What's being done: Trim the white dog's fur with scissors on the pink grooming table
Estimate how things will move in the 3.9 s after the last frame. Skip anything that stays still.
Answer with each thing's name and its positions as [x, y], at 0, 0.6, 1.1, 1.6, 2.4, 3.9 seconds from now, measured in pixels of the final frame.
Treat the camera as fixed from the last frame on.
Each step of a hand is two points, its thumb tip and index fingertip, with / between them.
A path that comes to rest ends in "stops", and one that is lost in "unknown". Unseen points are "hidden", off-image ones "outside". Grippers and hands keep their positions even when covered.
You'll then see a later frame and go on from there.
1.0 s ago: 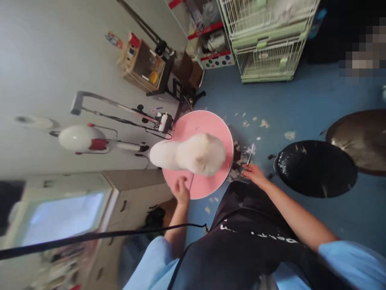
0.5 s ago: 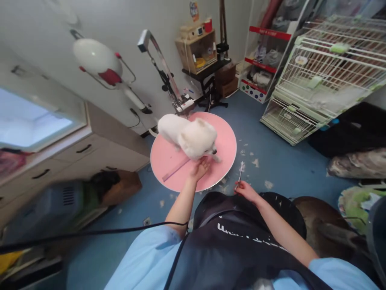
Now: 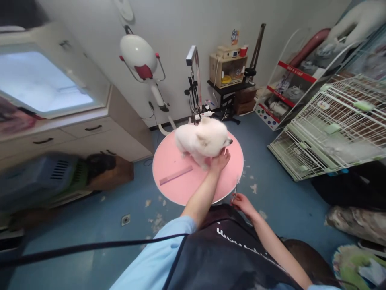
metal grooming scissors: [235, 192] [240, 157] [220, 135] [198, 120] [205, 114] [183, 114]
fluffy white dog: [204, 139] [201, 130] [196, 130] [190, 131] [189, 132] [187, 136]
left hand: [218, 151]/[220, 149] [210, 140]/[212, 138] unknown
right hand: [229, 201]/[231, 197] [240, 166]/[239, 164] [227, 143]/[223, 141] [212, 127]/[208, 123] [216, 118]/[212, 117] [197, 105]/[195, 105]

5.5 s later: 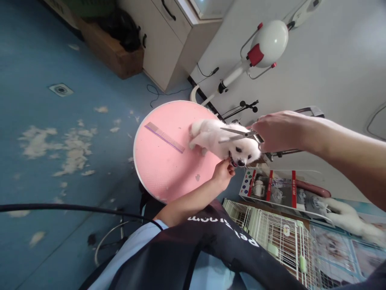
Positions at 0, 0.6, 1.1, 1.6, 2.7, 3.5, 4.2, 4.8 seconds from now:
metal grooming scissors: [242, 135] [232, 143] [241, 137] [264, 139] [220, 153] [234, 151] [242, 147] [248, 141]
left hand: [233, 159]/[229, 161] [235, 158]/[232, 160] [235, 158]/[232, 161] [230, 155]/[227, 158] [225, 149]/[228, 150] [219, 150]/[223, 150] [218, 150]/[222, 150] [216, 147]/[222, 147]
right hand: [268, 139]/[262, 140] [252, 149]/[253, 148] [269, 141]/[263, 144] [265, 150]/[262, 149] [220, 160]/[220, 154] [231, 164]/[230, 156] [242, 161]/[238, 154] [251, 154]/[246, 149]

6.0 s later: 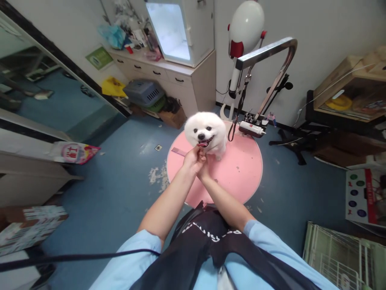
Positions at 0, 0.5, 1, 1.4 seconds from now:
metal grooming scissors: hidden hidden [200, 167] [202, 158]

